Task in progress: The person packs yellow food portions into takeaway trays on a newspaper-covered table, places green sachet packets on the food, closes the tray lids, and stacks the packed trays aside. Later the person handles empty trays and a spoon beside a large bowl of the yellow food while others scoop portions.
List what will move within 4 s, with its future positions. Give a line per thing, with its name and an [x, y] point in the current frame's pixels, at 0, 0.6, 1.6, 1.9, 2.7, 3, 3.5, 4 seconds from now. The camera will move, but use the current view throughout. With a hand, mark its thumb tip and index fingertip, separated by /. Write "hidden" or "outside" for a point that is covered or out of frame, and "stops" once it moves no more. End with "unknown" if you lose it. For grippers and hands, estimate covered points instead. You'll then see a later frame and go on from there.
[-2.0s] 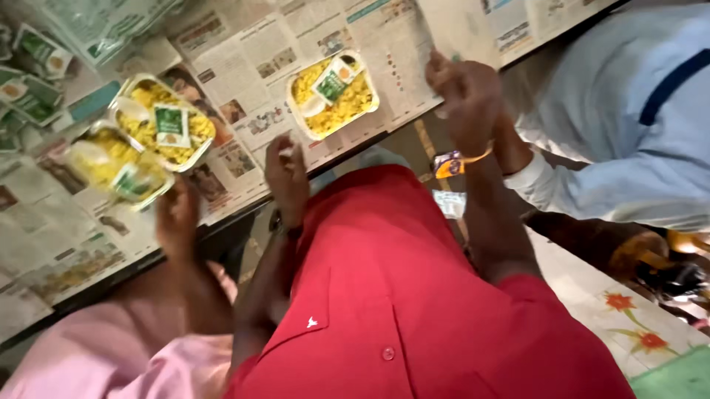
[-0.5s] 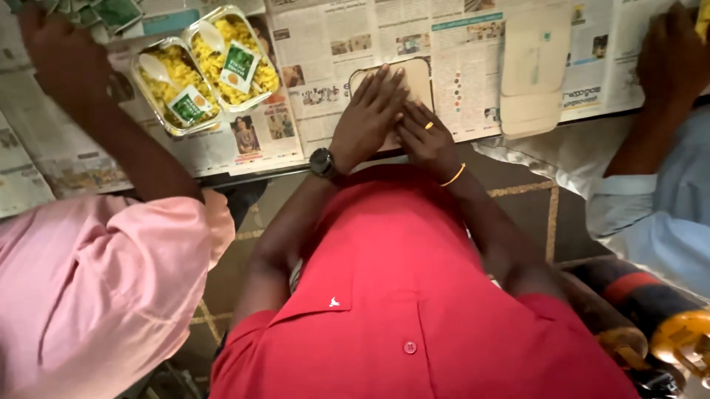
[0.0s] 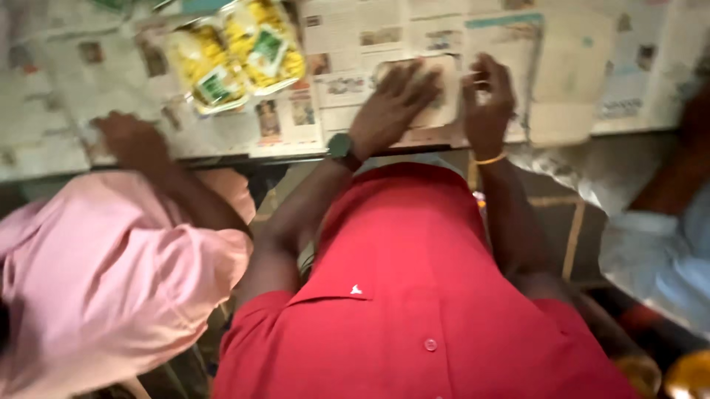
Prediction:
foil tray of yellow rice: [417, 93] [401, 116] [401, 116] [409, 106] [430, 81] [447, 71] [455, 56] [470, 50]
cardboard tray lid: [417, 91] [400, 114] [400, 114] [409, 104] [430, 80] [448, 69] [455, 54] [470, 47]
foil tray of yellow rice: [263, 44] [242, 65] outside hidden hidden hidden hidden hidden
foil tray of yellow rice: [206, 67] [186, 85] outside outside hidden hidden hidden hidden
left hand: [399, 106]/[441, 85] [171, 100]/[158, 83] outside outside [371, 83]/[382, 71] [401, 70]/[407, 56] [445, 75]/[456, 52] [455, 83]/[466, 62]
right hand: [468, 75]/[479, 55] [264, 27]/[274, 18] outside [688, 65]/outside [487, 62]/[480, 50] [486, 57]/[499, 33] [473, 44]/[501, 11] outside

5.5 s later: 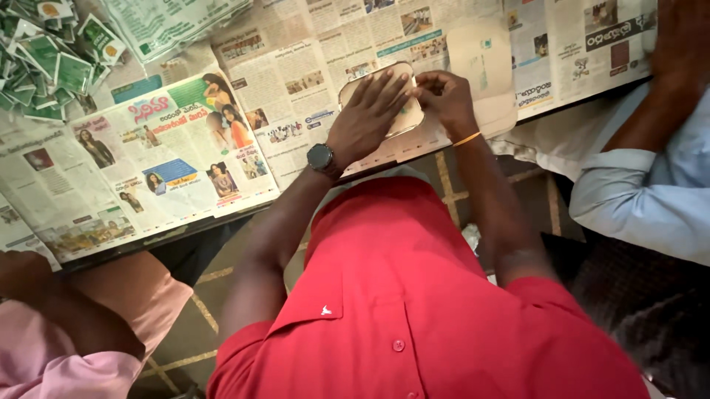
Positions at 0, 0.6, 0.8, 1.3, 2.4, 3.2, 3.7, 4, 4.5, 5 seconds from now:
foil tray of yellow rice: [380, 104] [382, 102] [383, 102] [385, 103] [367, 95] [371, 94] [374, 86] [367, 78] stops
cardboard tray lid: [380, 102] [382, 100] [383, 100] [385, 101] [366, 93] [371, 92] [373, 83] [367, 75] stops
left hand: [392, 118]/[410, 87] [394, 119]/[403, 83] [395, 118]/[404, 83] [396, 118]/[406, 83] [391, 115]/[385, 82] [392, 116]/[390, 83] [388, 106]/[393, 74] [383, 103]/[385, 63] stops
right hand: [415, 89]/[416, 79] [409, 61]/[410, 62] [410, 65]/[409, 63] [410, 68]/[412, 65] [397, 84]/[396, 83] [402, 85]/[402, 86] [408, 73]/[409, 72] [413, 60]/[401, 66] [408, 73]/[404, 58] [402, 65]/[403, 64]

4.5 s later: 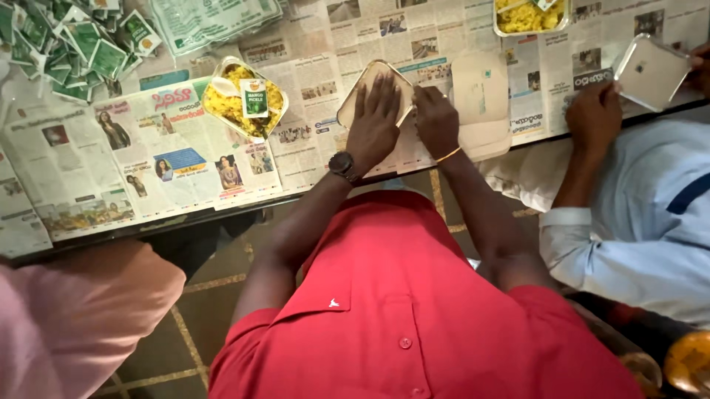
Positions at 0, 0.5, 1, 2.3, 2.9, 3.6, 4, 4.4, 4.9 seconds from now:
foil tray of yellow rice: [376, 100] [377, 101] [384, 103] [387, 94] [384, 92] [388, 94] [389, 97] [386, 90] [390, 88]
cardboard tray lid: [376, 98] [377, 99] [384, 101] [387, 91] [384, 90] [388, 93] [389, 96] [385, 89] [390, 87]
right hand: [417, 101]/[416, 87] [412, 93]/[413, 93] [420, 112]/[416, 111] [419, 110]/[421, 112] [431, 96]/[421, 101] [409, 79]/[411, 80] [412, 71]/[416, 70] [419, 65]/[416, 67] [411, 60]/[417, 60]

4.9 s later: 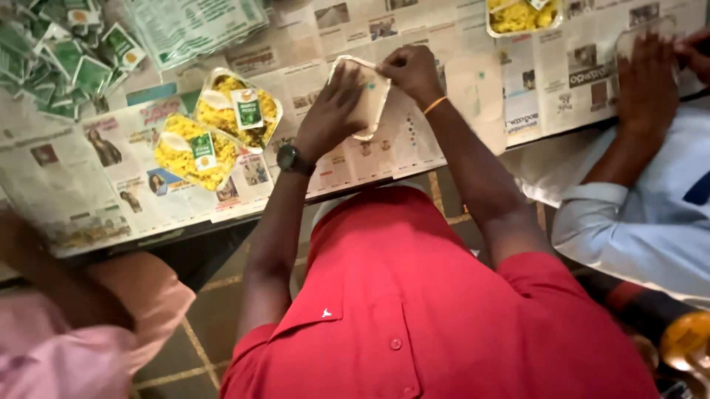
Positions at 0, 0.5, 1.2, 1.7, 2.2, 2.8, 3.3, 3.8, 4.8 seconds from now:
foil tray of yellow rice: [358, 98] [404, 65] hidden hidden hidden hidden hidden hidden hidden
cardboard tray lid: [358, 96] [404, 64] hidden hidden hidden hidden hidden hidden hidden
foil tray of yellow rice: [524, 13] [567, 4] hidden hidden hidden hidden hidden hidden hidden
foil tray of yellow rice: [238, 110] [238, 110] [238, 110] [394, 56] [521, 38] [493, 81] stops
foil tray of yellow rice: [195, 152] [195, 152] [195, 152] [321, 81] [435, 46] [439, 55] stops
foil tray of yellow rice: hidden [232, 164] [232, 164] [232, 164] [232, 164] [232, 164] [247, 169] [249, 173] [247, 161]
left hand: [362, 129]/[362, 82] [399, 113]/[400, 51] [398, 156]/[393, 147] [309, 98]/[285, 81] [411, 53]/[400, 23] [174, 190]/[169, 165] [195, 188]/[214, 147] [252, 194]/[256, 190] [272, 182]/[277, 191]
right hand: [377, 68]/[384, 68] [506, 3]/outside [421, 38]/[434, 5] [378, 66]/[388, 42] [500, 19]/outside [490, 108]/[535, 65] [504, 106]/[533, 92] [276, 213]/[259, 212] [220, 141]/[216, 122]

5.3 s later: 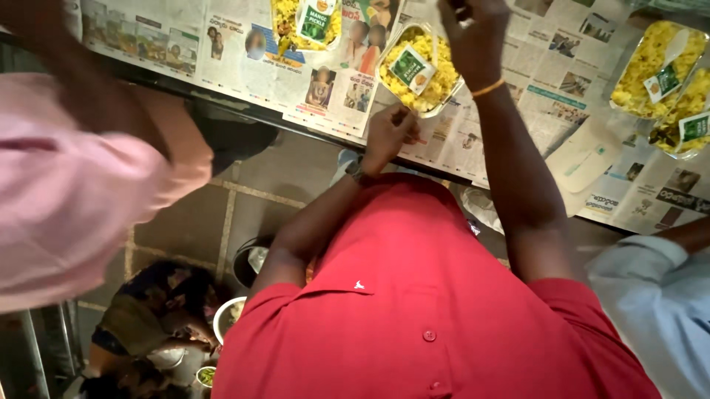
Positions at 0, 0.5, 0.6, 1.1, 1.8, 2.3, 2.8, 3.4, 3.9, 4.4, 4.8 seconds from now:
foil tray of yellow rice: [420, 71] [429, 79] [433, 79] [437, 71] [441, 75] [437, 81] [437, 81] [429, 86] [448, 87] [444, 85] [434, 79]
cardboard tray lid: [584, 156] [584, 156] [584, 156] [584, 156] [584, 156] [587, 143] [508, 99] [431, 82] [448, 85] stops
white plastic spoon: [422, 58] [438, 80] [440, 80] [446, 78] [450, 77] stops
green pickle sachet: [412, 70] [412, 70] [412, 70] [432, 76] [435, 83] stops
left hand: [414, 113]/[415, 121] [396, 102]/[392, 81] [397, 88]/[394, 65] [401, 82]/[398, 63] [425, 95]/[430, 91] [388, 67]/[389, 52] [373, 101]/[370, 85] [427, 108]/[447, 87] [412, 90]/[401, 61] [423, 123]/[415, 50] [421, 96]/[423, 58]
right hand: outside [468, 80]/[473, 75] [465, 77]/[471, 74] [439, 90]/[436, 78] [443, 89]/[440, 86] [550, 151]/[595, 141] [516, 143]/[516, 130] [444, 122]/[437, 111] [505, 95]/[509, 85] [470, 95]/[497, 60] [478, 92]/[507, 65]

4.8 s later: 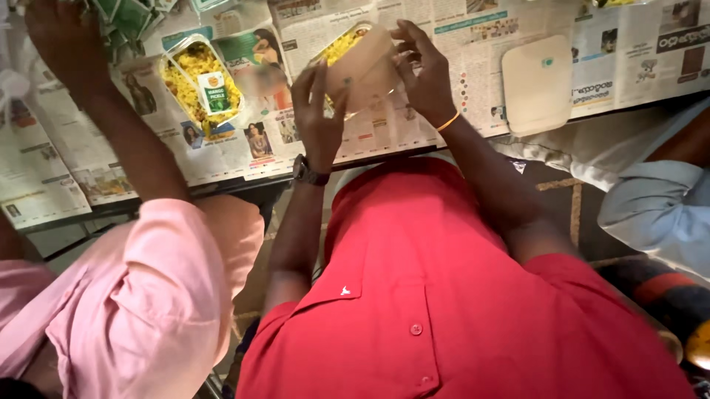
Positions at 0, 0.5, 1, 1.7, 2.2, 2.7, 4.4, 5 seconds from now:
foil tray of yellow rice: [354, 69] [354, 69] [357, 57] outside outside outside hidden hidden
foil tray of yellow rice: [201, 82] [201, 82] [201, 82] [201, 82] [201, 82] [201, 82] outside outside
foil tray of yellow rice: hidden hidden hidden hidden [76, 116] [76, 116] [303, 13] [324, 21]
cardboard tray lid: [362, 69] [451, 76] [425, 76] [425, 76] [425, 76] [425, 76] [425, 76] [407, 39]
left hand: [347, 91]/[323, 61] [292, 104]/[272, 86] [315, 81]/[312, 61] outside outside outside outside [283, 51]/[269, 33]
right hand: [392, 57]/[401, 19] [472, 97]/[471, 98] [498, 21]/outside outside unknown

